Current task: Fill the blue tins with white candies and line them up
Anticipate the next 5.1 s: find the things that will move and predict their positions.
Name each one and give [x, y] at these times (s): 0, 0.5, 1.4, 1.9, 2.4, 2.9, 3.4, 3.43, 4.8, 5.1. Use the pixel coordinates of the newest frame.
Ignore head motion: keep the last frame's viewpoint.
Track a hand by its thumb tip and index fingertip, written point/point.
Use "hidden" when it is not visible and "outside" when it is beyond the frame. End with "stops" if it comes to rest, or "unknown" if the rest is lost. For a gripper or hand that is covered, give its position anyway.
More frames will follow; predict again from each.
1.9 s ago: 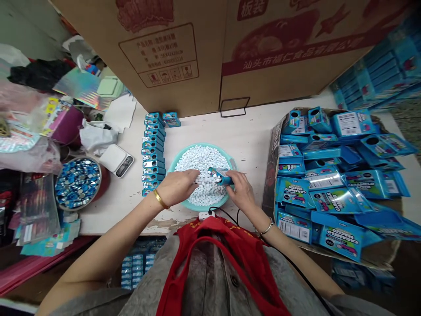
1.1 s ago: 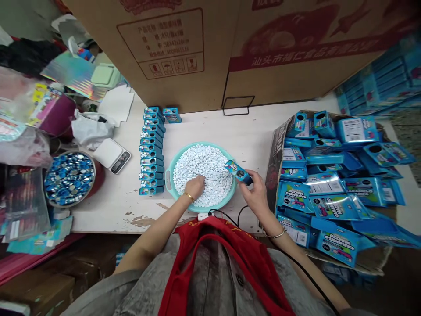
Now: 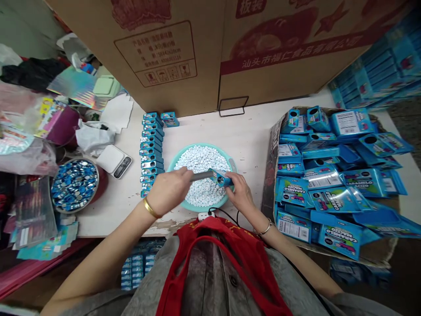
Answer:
metal scoop: [202, 176] [202, 173] [209, 184] [212, 159] [172, 119] [183, 159] [200, 183] [201, 182] [207, 181] [188, 166]
blue candy tin: [220, 179] [235, 173] [215, 181] [205, 170] [169, 128] [168, 124] stops
blue candy tin: [290, 169] [290, 169] [290, 169] [290, 169] [293, 165] [295, 161] [261, 188] [258, 189] [210, 186] [218, 186]
left hand: [187, 181]/[187, 179] [202, 179]/[204, 175] [193, 186]/[198, 184] [198, 169]/[199, 162] [167, 127]/[166, 122] [175, 164]/[175, 161] [200, 188]/[201, 185] [201, 186]/[202, 183] [196, 186]/[202, 184] [178, 175]/[180, 174]
right hand: [228, 186]/[224, 176] [239, 182]/[239, 173] [224, 189]/[220, 180] [212, 175]/[214, 162] [278, 146]/[294, 142] [286, 161]/[307, 151] [261, 185]/[254, 175] [260, 187]/[250, 176] [206, 193]/[213, 174] [207, 194]/[221, 173]

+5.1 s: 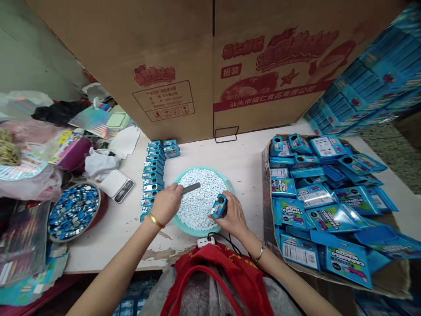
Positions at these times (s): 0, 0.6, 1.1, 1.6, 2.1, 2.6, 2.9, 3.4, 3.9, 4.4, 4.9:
metal scoop: [190, 188] [199, 203] [202, 207] [203, 200] [203, 201] [203, 203] [207, 204] [193, 205] [205, 206] [211, 203] [211, 190]
blue candy tin: [219, 207] [222, 213] [217, 207] [213, 208] [232, 206] [222, 203] [212, 207] [225, 202] [232, 199] [217, 203] [206, 201]
left hand: [181, 196]/[182, 195] [198, 209]/[202, 202] [193, 212]/[195, 206] [190, 207]/[191, 206] [200, 209]/[203, 204] [192, 211]/[193, 205] [195, 210]/[198, 207] [189, 209]/[190, 208] [196, 212]/[198, 207] [199, 208]/[200, 207] [203, 205]/[202, 193]
right hand: [209, 215]/[221, 194] [215, 221]/[223, 200] [213, 214]/[218, 195] [208, 214]/[216, 196] [226, 210]/[234, 198] [222, 207]/[224, 198] [216, 210]/[213, 203] [224, 206]/[227, 198] [228, 203]/[234, 195] [218, 208]/[218, 199] [205, 203]/[209, 193]

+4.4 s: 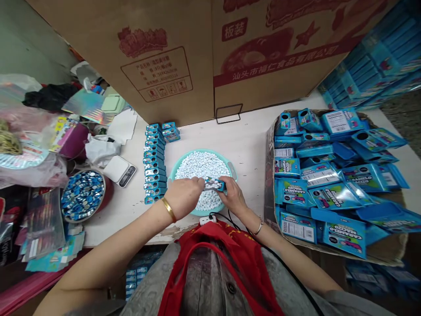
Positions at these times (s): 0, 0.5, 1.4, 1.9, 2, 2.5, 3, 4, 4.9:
metal scoop: [209, 184] [210, 172] [167, 132] [192, 124] [190, 123] [192, 127] [193, 167] [195, 197] [202, 194]
blue candy tin: [216, 184] [206, 183] [168, 138] stops
blue candy tin: [293, 192] [293, 192] [293, 192] [293, 192] [293, 192] [293, 192] [293, 192] [289, 185] [254, 187]
left hand: [197, 190]/[199, 188] [202, 186]/[201, 175] [167, 141]/[163, 132] [184, 133]/[187, 131] [184, 134]/[187, 130] [185, 136]/[188, 134] [188, 177]/[191, 176] [191, 203]/[189, 201] [202, 195]/[201, 193]
right hand: [217, 189]/[217, 181] [204, 185]/[208, 175] [186, 131]/[182, 133] [199, 128]/[195, 129] [199, 128]/[196, 131] [201, 128]/[200, 131] [202, 171]/[202, 176] [287, 181]/[305, 175] [261, 186]/[260, 181]

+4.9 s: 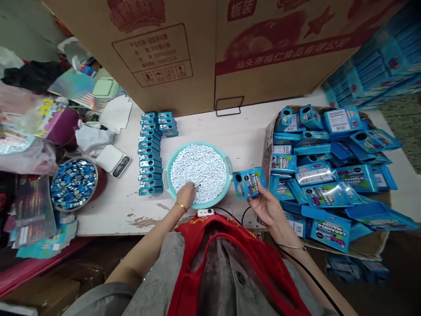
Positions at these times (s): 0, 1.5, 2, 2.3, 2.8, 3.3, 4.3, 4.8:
metal scoop: [197, 187] [207, 179] [186, 172] [197, 176] [203, 177] [206, 172] [205, 177] [210, 176]
blue candy tin: [249, 183] [222, 181] [230, 173] [237, 172] [226, 176] [222, 178] [235, 176] [222, 178]
left hand: [196, 188]/[196, 186] [195, 182]/[197, 180] [182, 177]/[183, 175] [199, 178]/[201, 174] [193, 180]/[194, 176] [191, 176]/[192, 177] [195, 180]/[195, 177] [197, 176]/[200, 177]
right hand: [256, 182]/[256, 177] [223, 188]/[225, 179] [231, 183]/[239, 176] [235, 183]/[245, 177] [230, 184]/[234, 176] [225, 185]/[228, 177] [238, 183]/[243, 176] [226, 185]/[228, 178]

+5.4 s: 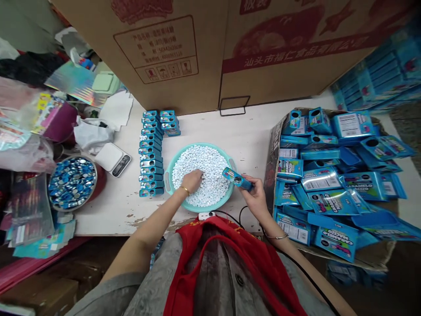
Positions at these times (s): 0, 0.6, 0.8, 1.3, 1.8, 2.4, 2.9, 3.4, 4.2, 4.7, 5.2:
metal scoop: [202, 176] [208, 178] [214, 180] [214, 177] [202, 140] [174, 128] [194, 190] [201, 182] [207, 179] [185, 170] [207, 177]
blue candy tin: [237, 179] [235, 179] [229, 180] [223, 182] [198, 147] [170, 131] stops
blue candy tin: [289, 168] [289, 168] [289, 168] [289, 168] [289, 168] [290, 154] [248, 186] [239, 184] [216, 179] [225, 175] [237, 172]
left hand: [199, 178]/[200, 176] [197, 182]/[198, 177] [202, 183]/[202, 178] [205, 187]/[205, 175] [190, 152]/[188, 145] [173, 137]/[169, 128] [189, 196]/[189, 194] [203, 185]/[203, 180] [196, 183]/[199, 179] [180, 176]/[181, 174] [199, 182]/[201, 177]
right hand: [240, 188]/[246, 181] [239, 188]/[244, 180] [232, 188]/[236, 181] [223, 189]/[228, 181] [274, 162]/[276, 150] [281, 165]/[295, 147] [247, 181]/[253, 172] [239, 183]/[245, 176] [225, 185]/[218, 176] [229, 182]/[227, 173] [236, 179]/[241, 171]

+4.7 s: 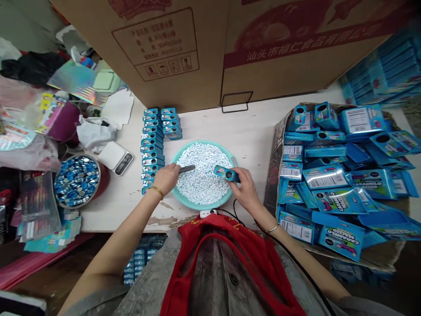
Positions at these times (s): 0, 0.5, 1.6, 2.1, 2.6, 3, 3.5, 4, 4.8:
metal scoop: [187, 169] [209, 176] [197, 164] [207, 179] [214, 181] [189, 179] [210, 179] [209, 180] [220, 172]
blue candy tin: [226, 174] [239, 171] [236, 175] [240, 175] [220, 178] [232, 175] [240, 174] [220, 178] [217, 178]
left hand: [182, 174]/[183, 173] [201, 181]/[203, 176] [191, 168]/[193, 167] [199, 182]/[200, 176] [202, 182]/[205, 181] [183, 183]/[184, 181] [201, 185]/[203, 179] [198, 185]/[203, 180] [208, 177]/[208, 171]
right hand: [231, 181]/[229, 171] [238, 178]/[243, 169] [237, 181]/[240, 172] [240, 181]/[243, 172] [227, 186]/[221, 176] [235, 182]/[235, 172] [240, 180]/[245, 171] [228, 187]/[222, 176] [221, 178]/[225, 163]

